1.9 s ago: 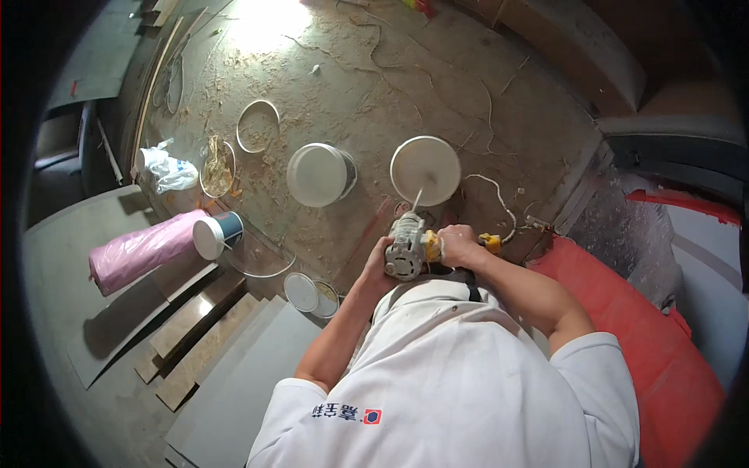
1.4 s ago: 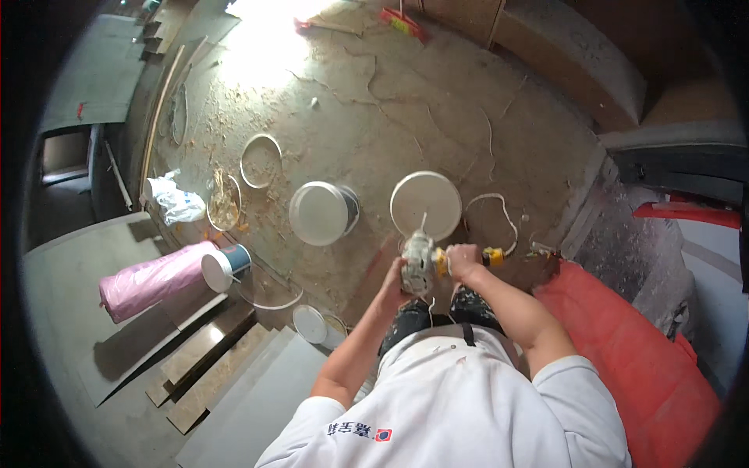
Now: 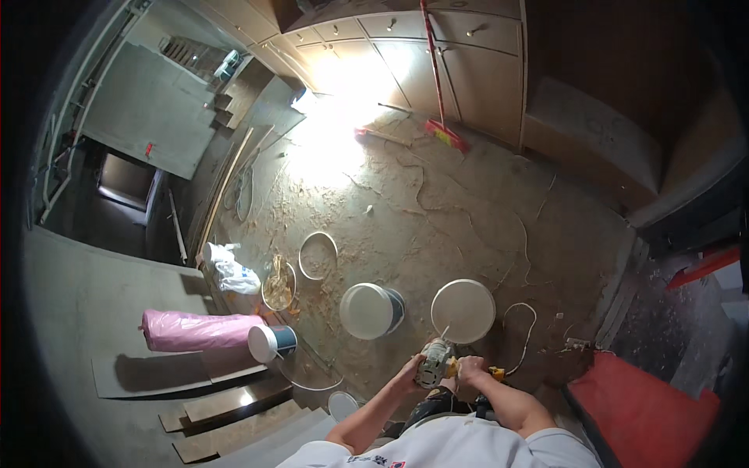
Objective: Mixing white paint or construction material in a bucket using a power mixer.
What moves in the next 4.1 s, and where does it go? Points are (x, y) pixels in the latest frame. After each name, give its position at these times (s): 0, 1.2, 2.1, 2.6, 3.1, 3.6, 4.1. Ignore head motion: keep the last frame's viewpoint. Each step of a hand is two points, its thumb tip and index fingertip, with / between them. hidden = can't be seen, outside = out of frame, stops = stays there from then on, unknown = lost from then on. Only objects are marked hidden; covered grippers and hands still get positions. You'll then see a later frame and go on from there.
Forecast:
grey and yellow power mixer: (435, 362) (429, 389) (417, 392) (416, 395) (417, 396) (418, 400) (415, 402)
left hand: (427, 356)/(440, 361) (417, 390)/(434, 388) (403, 396)/(422, 390) (400, 397)/(418, 391) (401, 397)/(419, 392) (403, 399)/(417, 395) (401, 401)/(416, 397)
right hand: (462, 374)/(463, 370) (461, 385)/(461, 382) (444, 383)/(447, 381) (442, 384)/(444, 381) (445, 386)/(447, 383) (443, 392)/(445, 389) (440, 392)/(442, 390)

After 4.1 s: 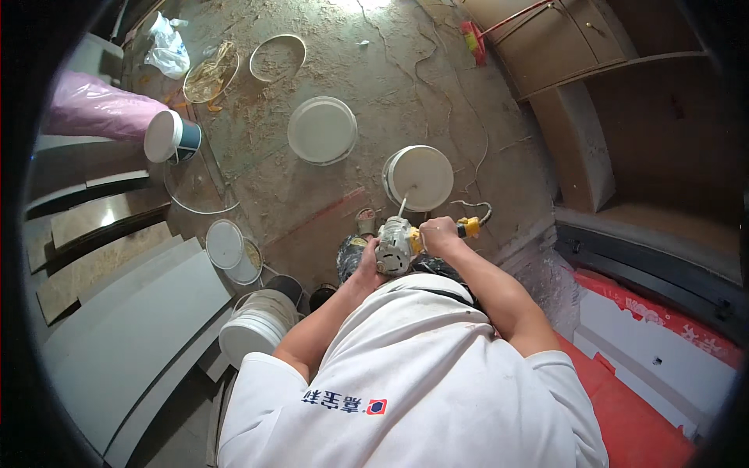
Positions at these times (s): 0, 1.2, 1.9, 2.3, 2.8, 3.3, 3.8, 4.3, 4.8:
grey and yellow power mixer: (396, 243) (401, 241) (398, 244) (404, 237) (458, 206) (510, 198) (521, 217) (519, 214) (499, 205)
left hand: (383, 237)/(403, 237) (388, 236)/(409, 236) (385, 239)/(403, 240) (395, 231)/(413, 235) (459, 199)/(455, 210) (359, 237)/(354, 243) (370, 239)/(366, 244) (376, 240)/(371, 245) (389, 241)/(384, 246)
right hand: (431, 241)/(431, 239) (435, 237)/(436, 237) (432, 246)/(432, 244) (438, 246)/(439, 243) (457, 236)/(463, 232) (494, 220)/(492, 224) (507, 230)/(506, 232) (506, 235)/(507, 236) (492, 236)/(491, 235)

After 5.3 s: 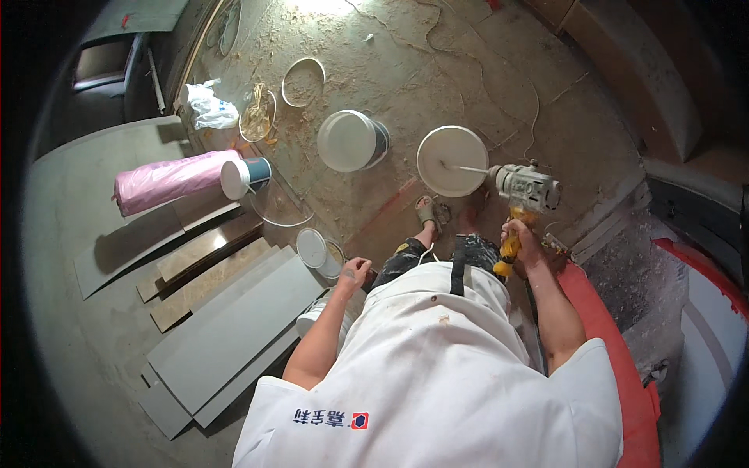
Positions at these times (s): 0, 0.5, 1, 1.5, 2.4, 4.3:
grey and yellow power mixer: (523, 188) (537, 197) (545, 202) (513, 201) (416, 226) (393, 227)
left hand: (370, 259)/(371, 262) (370, 250)/(371, 252) (373, 247)/(373, 249) (387, 242)/(387, 245) (401, 216)/(425, 219) (368, 208)/(399, 213)
right hand: (508, 225)/(508, 224) (516, 227)/(517, 225) (524, 228)/(524, 226) (503, 239)/(504, 238) (455, 245)/(460, 236) (445, 248)/(446, 243)

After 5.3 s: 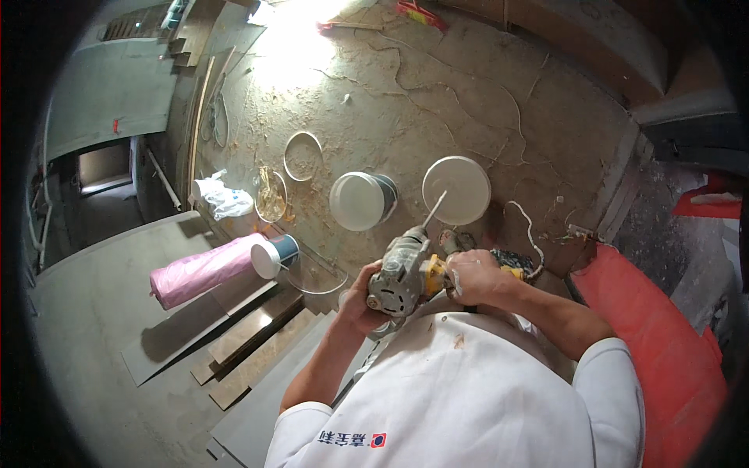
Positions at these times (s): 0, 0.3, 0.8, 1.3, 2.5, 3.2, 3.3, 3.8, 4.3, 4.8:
grey and yellow power mixer: (405, 271) (404, 273) (396, 278) (376, 283) (336, 253) (335, 253) (330, 253) (325, 259) (327, 270) (334, 272)
left hand: (376, 262)/(405, 261) (376, 265)/(404, 264) (366, 271)/(393, 272) (353, 279)/(376, 279) (320, 250)/(337, 246) (321, 249)/(336, 248) (317, 250)/(332, 249) (310, 259)/(324, 255) (317, 265)/(330, 265) (327, 268)/(339, 268)
right hand: (459, 287)/(459, 277) (459, 289)/(460, 279) (446, 300)/(447, 290) (417, 304)/(419, 292) (367, 267)/(371, 257) (363, 257)/(365, 254) (358, 256)/(359, 252) (350, 258)/(351, 255) (350, 269)/(350, 265) (354, 269)/(355, 267)

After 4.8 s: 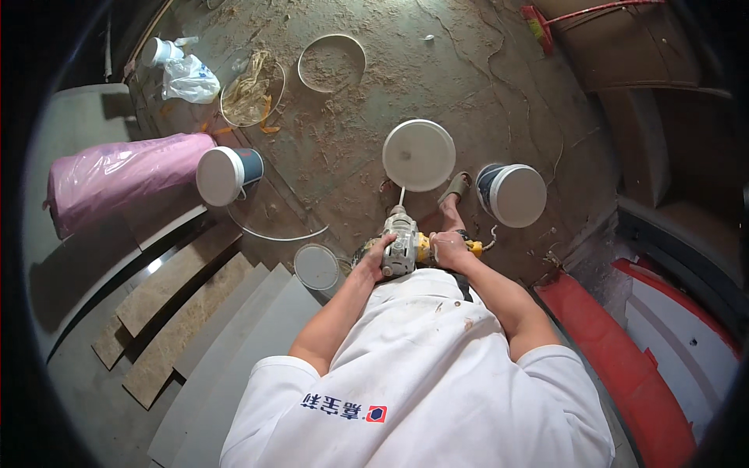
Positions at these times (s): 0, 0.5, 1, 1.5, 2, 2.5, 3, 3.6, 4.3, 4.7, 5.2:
grey and yellow power mixer: (400, 241) (401, 241) (412, 241) (415, 238) (421, 237) (436, 241) stops
left hand: (395, 233)/(409, 238) (395, 233)/(410, 237) (404, 232)/(419, 237) (409, 231)/(423, 235) (414, 229)/(430, 232) (427, 234)/(441, 235) (428, 234)/(443, 233) stops
right hand: (437, 247)/(437, 245) (438, 246)/(438, 242) (448, 247)/(447, 242) (451, 243)/(451, 239) (461, 242)/(458, 236) (475, 242)/(472, 240) (474, 239)/(471, 225) (475, 239)/(473, 236) (475, 237)/(472, 232) stops

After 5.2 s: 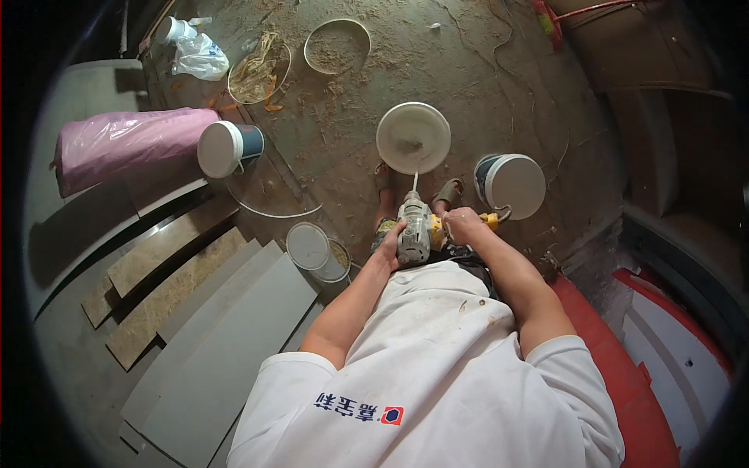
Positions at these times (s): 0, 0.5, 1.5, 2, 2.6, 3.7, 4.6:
grey and yellow power mixer: (414, 228) (415, 227) (414, 229) (413, 228) (412, 230) (390, 197) (376, 224)
left hand: (405, 220)/(423, 225) (405, 220)/(423, 224) (403, 219)/(422, 223) (404, 220)/(421, 223) (402, 219)/(420, 224) (380, 190)/(398, 196) (366, 216)/(383, 221)
right hand: (456, 234)/(454, 227) (455, 233)/(454, 230) (456, 239)/(452, 227) (456, 235)/(452, 230) (456, 236)/(452, 230) (430, 209)/(430, 202) (416, 236)/(413, 227)

